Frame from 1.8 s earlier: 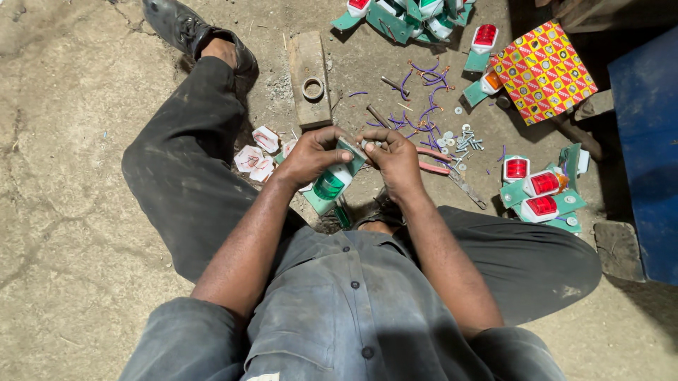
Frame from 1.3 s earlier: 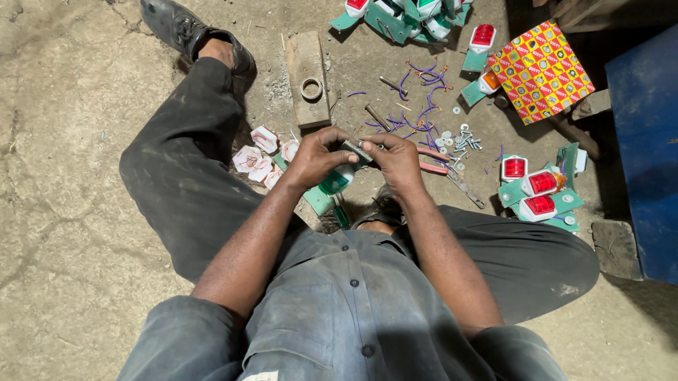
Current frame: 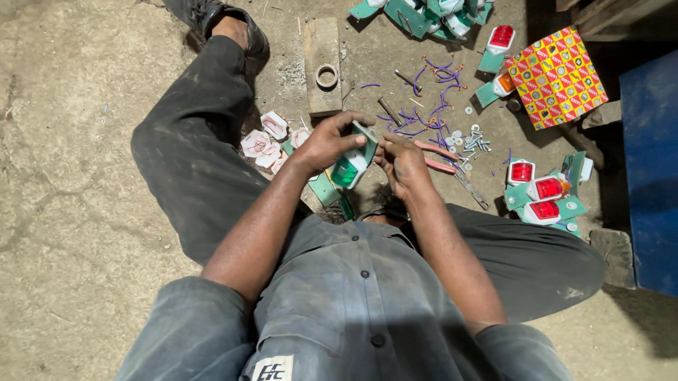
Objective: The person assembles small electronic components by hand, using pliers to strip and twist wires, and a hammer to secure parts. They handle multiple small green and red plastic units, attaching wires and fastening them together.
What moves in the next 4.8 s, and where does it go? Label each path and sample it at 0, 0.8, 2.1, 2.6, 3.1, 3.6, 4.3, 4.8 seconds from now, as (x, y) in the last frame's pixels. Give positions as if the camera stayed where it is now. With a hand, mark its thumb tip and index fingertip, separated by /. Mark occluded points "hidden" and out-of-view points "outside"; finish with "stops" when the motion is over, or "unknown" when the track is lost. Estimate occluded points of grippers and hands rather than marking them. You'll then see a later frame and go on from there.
green lamp on green bracket: (353, 162) (348, 168) (347, 170) (345, 171) (605, 170) (579, 204) stops
orange lamp on green bracket: (495, 89) (495, 89) (495, 89) (495, 89) (495, 89) (495, 89) (495, 91) (460, 99)
left hand: (364, 142)/(370, 127) (362, 139)/(367, 133) (359, 142)/(364, 133) (361, 149)/(359, 138) (382, 135)/(384, 109) (411, 141)/(408, 139) (497, 202)/(472, 190) (390, 133)/(379, 141)
right hand: (390, 139)/(382, 130) (379, 140)/(378, 131) (407, 119)/(392, 158) (372, 141)/(367, 142) (630, 191)/(627, 185) (565, 233)/(568, 251) (471, 121)/(495, 112) (486, 113)/(479, 116)

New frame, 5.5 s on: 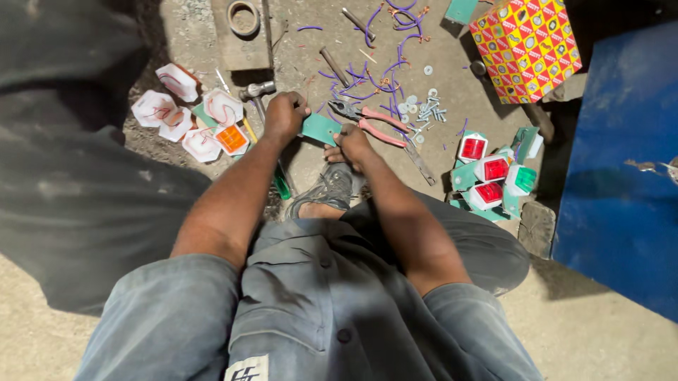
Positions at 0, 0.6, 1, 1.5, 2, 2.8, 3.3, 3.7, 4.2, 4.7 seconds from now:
orange lamp on green bracket: (318, 128) (311, 126) (311, 125) (305, 122) (304, 124) (311, 122) (308, 122) (311, 122) stops
pink-handled pliers: (368, 120) (361, 117) (362, 108) (327, 115) (328, 117) (346, 111) (330, 115) (322, 131) (366, 122) (382, 158)
left hand: (309, 108)/(303, 107) (304, 113)/(301, 109) (311, 107)/(310, 103) (319, 106)/(320, 107) (319, 107)/(320, 111) (311, 98)/(312, 97) (317, 106)/(317, 111) (305, 98)/(309, 104) (308, 94)/(312, 96) (310, 102)/(312, 105)
right hand: (332, 132)/(330, 133) (372, 126)/(377, 113) (369, 131)/(378, 129) (337, 147)/(337, 138) (345, 144)/(348, 133) (354, 141)/(354, 135) (340, 141)/(348, 127) (328, 148)/(321, 141) (374, 144)/(381, 134) (371, 100)/(369, 92)

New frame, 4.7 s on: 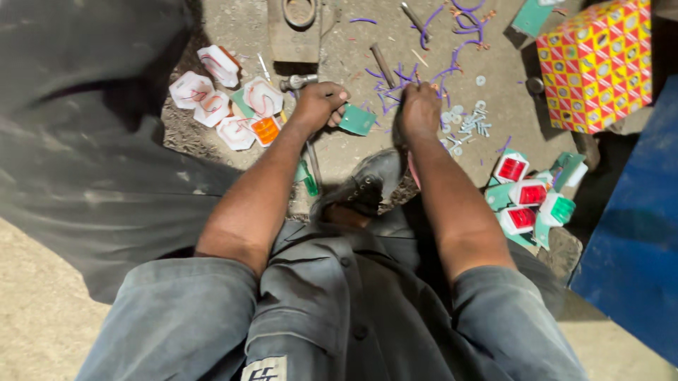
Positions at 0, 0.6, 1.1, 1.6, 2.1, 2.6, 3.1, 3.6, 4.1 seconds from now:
orange lamp on green bracket: (352, 117) (347, 112) (341, 106) (355, 109) (357, 109) (351, 111) (344, 109) (340, 102) (347, 103)
pink-handled pliers: (411, 161) (411, 148) (411, 137) (414, 129) (375, 117) (375, 111) (384, 110) (414, 131) (414, 131)
left hand: (346, 94)/(347, 97) (337, 77)/(328, 67) (374, 99)/(370, 105) (356, 84)/(361, 86) (361, 87)/(356, 84) (358, 82)/(354, 91) (347, 68)/(349, 80) (332, 94)/(334, 94) (341, 110)/(344, 109)
right hand: (410, 99)/(409, 90) (401, 113)/(406, 109) (410, 144)/(423, 134) (411, 150)/(409, 151) (380, 158)/(376, 130) (387, 149)/(384, 131) (386, 139)/(380, 135) (366, 103)/(355, 80) (356, 118)/(357, 118)

